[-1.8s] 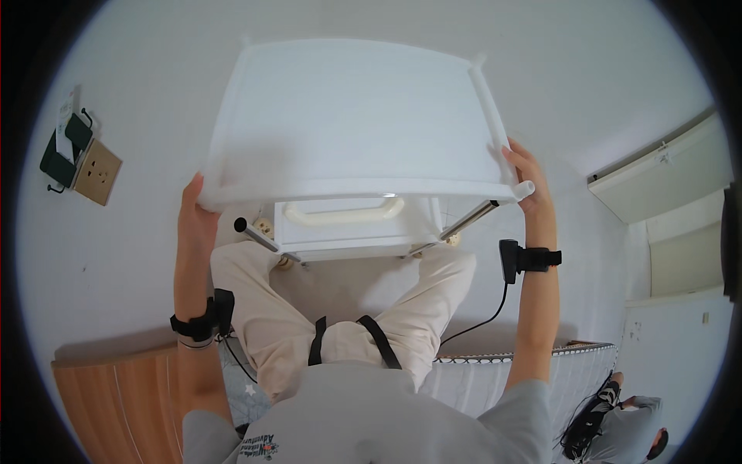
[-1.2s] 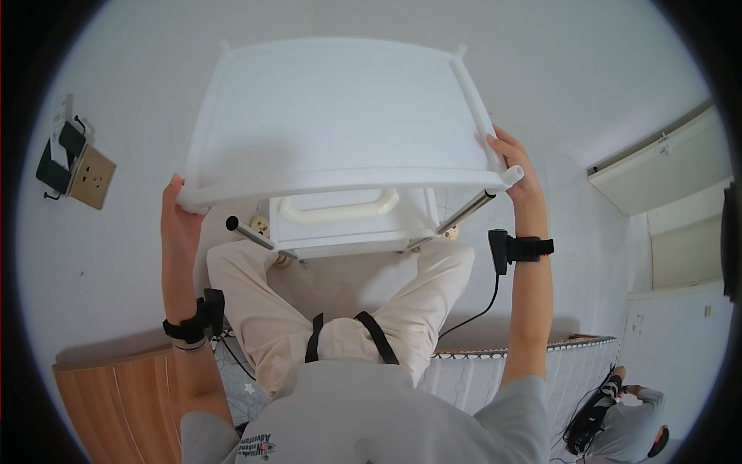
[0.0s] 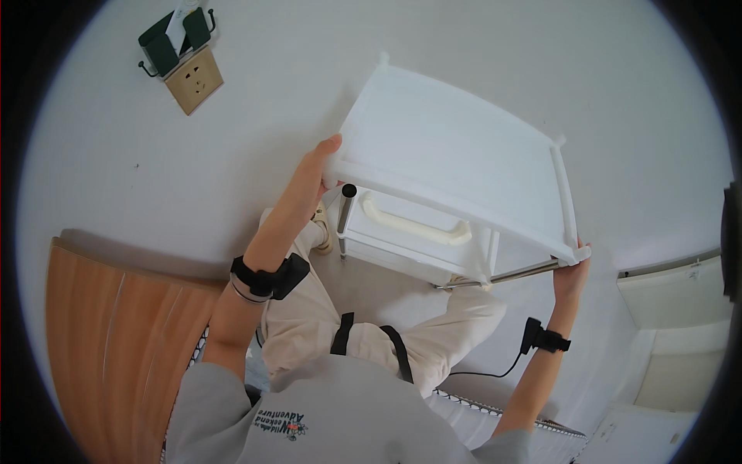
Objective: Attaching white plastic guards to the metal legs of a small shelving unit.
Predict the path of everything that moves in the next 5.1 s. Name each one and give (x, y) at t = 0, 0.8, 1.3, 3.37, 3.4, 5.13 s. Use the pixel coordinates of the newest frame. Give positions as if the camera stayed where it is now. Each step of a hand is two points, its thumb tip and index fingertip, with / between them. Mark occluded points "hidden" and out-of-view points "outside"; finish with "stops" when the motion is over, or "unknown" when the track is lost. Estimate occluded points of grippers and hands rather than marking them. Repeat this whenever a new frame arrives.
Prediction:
white shelving cart with metal legs: (412, 246) (412, 246) (412, 256) (398, 260) (397, 261) (391, 259)
left hand: (336, 137)/(351, 144) (331, 142)/(347, 148) (364, 206)/(352, 175) (345, 196)/(345, 192) (345, 196)/(345, 195) (349, 188)/(348, 178)
right hand: (585, 244)/(571, 230) (371, 193)/(360, 160) (379, 183)/(357, 153) (324, 184)/(329, 150) (324, 180)/(328, 147) (328, 183)/(337, 161)

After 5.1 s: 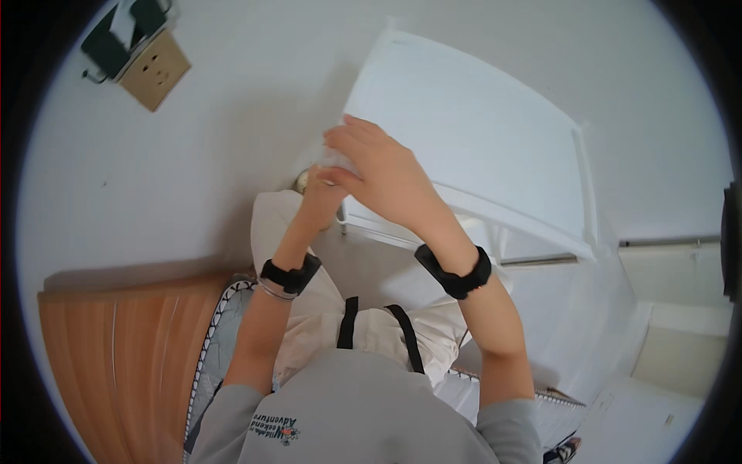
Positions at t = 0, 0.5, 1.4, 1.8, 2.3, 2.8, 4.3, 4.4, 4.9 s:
white plastic top tray: (475, 137) (498, 150) (498, 147) (466, 130) (469, 133) (474, 141) (483, 123) (484, 127) (446, 136)
white shelving cart with metal legs: (400, 235) (433, 236) (440, 232) (462, 238) (442, 240) (475, 240) (444, 199) (440, 192) (458, 250)
left hand: (352, 168)/(350, 157) (330, 163)/(326, 164) (318, 147)/(320, 145) (315, 153)/(314, 149) (305, 121)/(325, 112) (287, 128)/(313, 115) (396, 169)/(393, 181) (398, 157)/(392, 167) (393, 238)/(396, 228)
right hand: (330, 170)/(338, 142) (610, 231)/(619, 227) (601, 238)/(590, 214) (599, 237)/(585, 212) (605, 241)/(591, 215) (602, 247)/(591, 219) (519, 262)/(521, 254) (505, 266)/(510, 255) (415, 275)/(421, 260)

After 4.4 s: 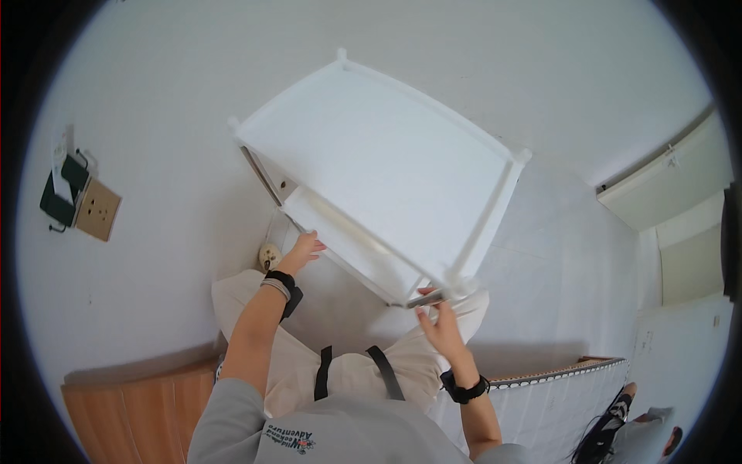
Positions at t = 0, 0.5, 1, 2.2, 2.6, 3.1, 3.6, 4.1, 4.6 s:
white plastic top tray: (385, 166) (348, 197) (337, 202) (329, 181) (339, 182) (370, 178) (364, 182) (335, 204) (328, 209)
white shelving cart with metal legs: (354, 255) (378, 301) (358, 311) (319, 295) (323, 287) (337, 278) (367, 286) (334, 307) (330, 298)
left hand: (317, 231)/(321, 239) (322, 313)/(325, 302) (325, 348)/(322, 340) (262, 290)/(256, 287) (326, 313)/(304, 304) (337, 303)/(310, 300) (288, 281)/(284, 269) (234, 324)/(238, 307) (247, 326)/(224, 303)
right hand: (422, 307)/(426, 295) (338, 342)/(339, 329) (425, 298)/(444, 279) (367, 335)/(368, 315) (389, 257)/(390, 244) (381, 265)/(382, 256) (368, 288)/(366, 288) (469, 284)/(464, 279) (495, 243)/(488, 230)

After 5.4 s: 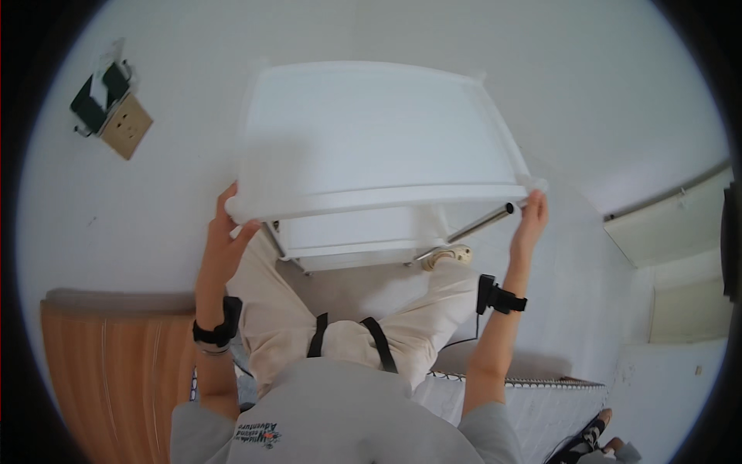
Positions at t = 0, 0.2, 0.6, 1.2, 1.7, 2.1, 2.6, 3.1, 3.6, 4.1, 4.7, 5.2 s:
white plastic top tray: (377, 130) (383, 132) (373, 129) (382, 128) (376, 128) (364, 126) (362, 121) (377, 124) (391, 131) stops
left hand: (257, 215)/(241, 182) (264, 210)/(251, 176) (256, 205)/(246, 172) (258, 216)/(236, 176) (268, 212)/(243, 172) (261, 210)/(238, 172) (254, 208)/(239, 173) (236, 178)/(251, 163) (223, 183)/(242, 166) unknown
right hand: (541, 194)/(529, 197) (552, 197)/(538, 196) (551, 188)/(538, 184) (538, 188)/(526, 189) (540, 200)/(531, 196) (535, 196)/(529, 190) (535, 196)/(529, 190) (535, 206)/(527, 197) (499, 205)/(515, 198) (505, 202)/(517, 198) (504, 200)/(514, 196) (504, 196)/(516, 192)

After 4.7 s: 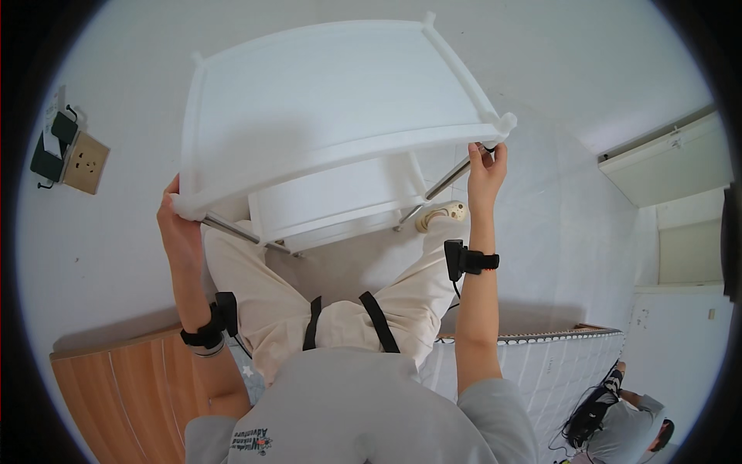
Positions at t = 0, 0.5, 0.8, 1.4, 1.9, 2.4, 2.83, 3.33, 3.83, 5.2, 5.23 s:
white plastic top tray: (325, 99) (325, 98) (323, 98) (324, 99) (315, 101) (317, 89) (317, 89) (280, 103) (282, 93) (299, 99) (299, 99)
white shelving cart with metal legs: (336, 203) (337, 202) (336, 202) (334, 205) (332, 206) (326, 194) (328, 195) (303, 207) (305, 212) (328, 199) (328, 199)
cream U-shaped plastic guard: hidden hidden hidden hidden hidden hidden hidden hidden (318, 181) (381, 216) (379, 213)
left hand: (165, 193)/(186, 173) (166, 193)/(186, 171) (165, 193)/(183, 172) (165, 192)/(184, 171) (166, 194)/(184, 172) (160, 169)/(181, 151) (158, 172)/(179, 153) (172, 188)/(189, 171) (191, 175)/(197, 156) (214, 385)/(209, 377) (222, 395)/(219, 389)
right hand: (473, 144)/(484, 138) (473, 141)/(485, 134) (471, 141)/(482, 136) (468, 140)/(480, 132) (513, 118)/(485, 112) (505, 115)/(478, 115) (506, 117)/(482, 114) (337, 185)/(335, 178) (336, 167)/(331, 158) (365, 229)/(381, 206) (362, 227)/(378, 204)

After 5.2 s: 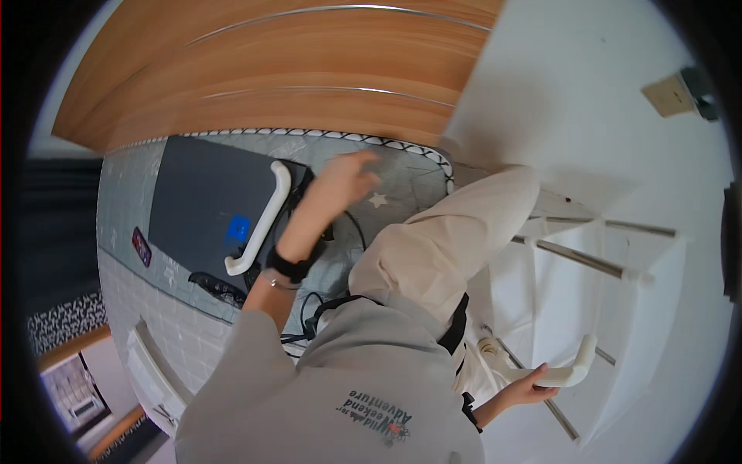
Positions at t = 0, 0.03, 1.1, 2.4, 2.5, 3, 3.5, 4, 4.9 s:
white plastic top tray: (643, 336) (643, 336) (643, 336) (644, 362) (643, 360) (640, 362) (620, 322) (628, 334) (648, 349)
white shelving cart with metal legs: (551, 307) (551, 307) (551, 307) (576, 329) (577, 323) (567, 320) (553, 310) (552, 330) (580, 365)
cream U-shaped plastic guard: (554, 377) (557, 376) (564, 402) (552, 438) (548, 432) (544, 412) (569, 420) (559, 404) outside
cream U-shaped plastic guard: (267, 220) (267, 220) (648, 232) (672, 290) (671, 274) (668, 340) (634, 374) (633, 371) (675, 323)
left hand: (370, 170)/(378, 161) (345, 171)/(350, 164) (587, 224)/(595, 203) (663, 254)/(670, 241) (667, 244)/(675, 229) (649, 293)/(668, 279) (623, 346)/(628, 322) (620, 354)/(637, 316) (663, 273)/(666, 249)
right hand: (547, 366)/(559, 374) (549, 363)/(561, 371) (573, 401)/(583, 401) (560, 444)/(562, 440) (556, 438)/(559, 436) (552, 413)/(555, 410) (578, 431)/(580, 417) (571, 417)/(573, 404) outside

